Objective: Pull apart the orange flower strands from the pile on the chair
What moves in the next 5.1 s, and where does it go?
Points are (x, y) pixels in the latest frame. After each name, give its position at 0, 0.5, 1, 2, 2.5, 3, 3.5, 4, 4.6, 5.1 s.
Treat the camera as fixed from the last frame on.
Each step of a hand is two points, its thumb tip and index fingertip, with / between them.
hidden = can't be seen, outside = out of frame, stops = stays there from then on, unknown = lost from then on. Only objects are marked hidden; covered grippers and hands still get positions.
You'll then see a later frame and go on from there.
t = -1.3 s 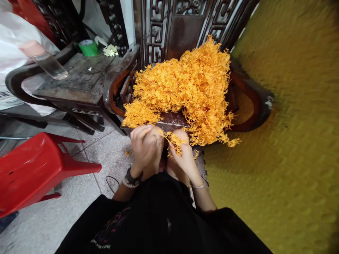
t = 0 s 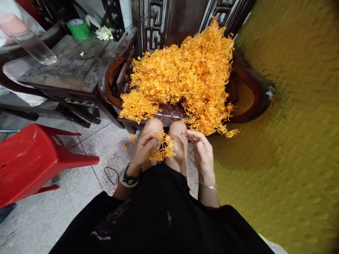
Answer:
orange flower strand: (163, 147) (164, 160) (171, 158) (168, 153) (165, 157) (167, 168) (161, 165) (167, 158) (167, 160) (166, 164)
left hand: (158, 137)/(160, 140) (162, 141)/(166, 140) (171, 149)/(171, 158) (162, 144)/(161, 155) (164, 143)/(164, 156) (169, 158)/(164, 174) (158, 136)/(155, 153) (162, 136)/(164, 141) (173, 150)/(172, 145) (170, 150)/(169, 161)
right hand: (197, 140)/(186, 130) (161, 139)/(167, 143) (176, 131)/(180, 140) (184, 134)/(190, 123) (171, 143)/(169, 150) (189, 139)/(187, 154) (201, 141)/(198, 157) (181, 140)/(179, 136) (171, 141)/(177, 152) (172, 141)/(177, 153)

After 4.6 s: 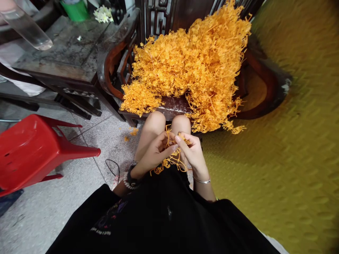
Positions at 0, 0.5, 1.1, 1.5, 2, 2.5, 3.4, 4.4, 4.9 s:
orange flower strand: (171, 155) (169, 160) (163, 162) (166, 158) (166, 152) (164, 161) (156, 145) (135, 137) (138, 141)
left hand: (177, 146)/(176, 141) (174, 145)/(172, 156) (163, 138)/(163, 153) (163, 137)/(166, 150) (164, 132)/(158, 146) (158, 127)/(152, 145) (147, 126)/(149, 132) (120, 126)/(119, 128) (124, 124)/(126, 126)
right hand: (175, 136)/(180, 148) (177, 136)/(181, 148) (187, 136)/(186, 151) (177, 140)/(178, 153) (165, 145)/(169, 152) (184, 138)/(184, 149) (164, 120)/(166, 126) (128, 84)/(128, 82) (137, 138)/(140, 139)

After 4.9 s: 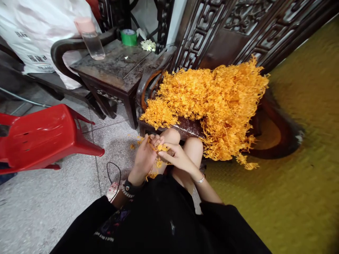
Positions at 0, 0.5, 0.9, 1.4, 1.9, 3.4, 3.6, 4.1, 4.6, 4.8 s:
orange flower strand: (158, 154) (169, 168) (176, 174) (181, 179) (175, 165) (180, 183) (179, 179) (177, 177) (173, 175) (174, 176)
left hand: (148, 135)/(152, 138) (174, 152)/(171, 157) (183, 152)/(177, 162) (190, 157)/(183, 169) (175, 149)/(170, 163) (178, 153)/(168, 169) (175, 153)/(169, 168) (178, 157)/(177, 168) (182, 158)/(173, 170) (183, 161)/(172, 171)
right hand: (159, 151)/(159, 152) (175, 149)/(174, 163) (189, 149)/(183, 163) (192, 148)/(188, 163) (180, 158)/(184, 168) (200, 180)/(197, 190) (193, 171)/(190, 181) (185, 158)/(182, 158) (183, 165)/(182, 170) (185, 168)/(186, 174)

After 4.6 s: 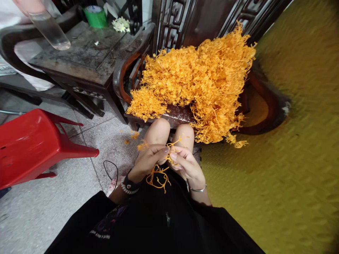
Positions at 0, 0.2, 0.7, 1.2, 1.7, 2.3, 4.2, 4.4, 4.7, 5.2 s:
orange flower strand: (161, 167) (162, 168) (158, 166) (141, 161) (129, 155) (126, 154) (181, 142) (181, 142) (190, 138) (183, 143)
left hand: (168, 148)/(161, 161) (169, 151)/(160, 162) (157, 143)/(152, 157) (139, 132)/(138, 145) (121, 127)/(121, 133) (110, 124)/(109, 128) unknown
right hand: (170, 154)/(171, 159) (172, 157)/(175, 163) (169, 154)/(173, 161) (151, 134)/(156, 141) (141, 90)/(142, 93) (142, 87)/(145, 83) (189, 144)/(183, 154) (192, 143)/(187, 153) (193, 149)/(186, 155) (189, 149)/(181, 157)

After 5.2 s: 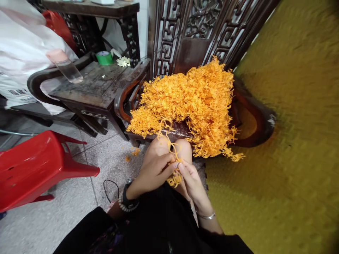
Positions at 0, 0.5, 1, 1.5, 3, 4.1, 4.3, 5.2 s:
orange flower strand: (174, 158) (176, 172) (177, 166) (172, 160) (173, 169) (176, 172) (176, 168) (228, 176)
left hand: (178, 164)/(173, 171) (169, 156)/(163, 168) (169, 160)/(173, 162) (171, 161)/(167, 172) (165, 163)/(168, 176) (170, 168)/(159, 185) (167, 173)/(159, 190) (145, 121)/(139, 111)
right hand: (178, 163)/(173, 172) (189, 160)/(188, 175) (183, 155)/(179, 160) (169, 166)/(169, 166) (175, 163)/(179, 177) (181, 180)/(185, 192) (184, 171)/(186, 186) (216, 167)/(211, 174)

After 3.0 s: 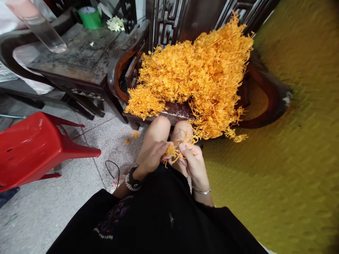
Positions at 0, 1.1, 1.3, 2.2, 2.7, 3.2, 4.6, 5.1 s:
orange flower strand: (177, 150) (181, 152) (180, 148) (233, 155) (240, 176) hidden hidden hidden
orange flower strand: hidden hidden hidden hidden hidden (205, 133) (205, 144) (203, 144)
left hand: (168, 144)/(171, 156) (175, 148)/(163, 165) (172, 153)/(163, 169) (145, 101)/(138, 89) (178, 114)/(177, 103) (206, 132)/(202, 125) (205, 148)/(196, 155) (202, 148)/(195, 155)
right hand: (180, 143)/(183, 157) (186, 160)/(188, 171) (189, 151)/(190, 166) (220, 147)/(214, 153) (215, 159)/(214, 149) unknown

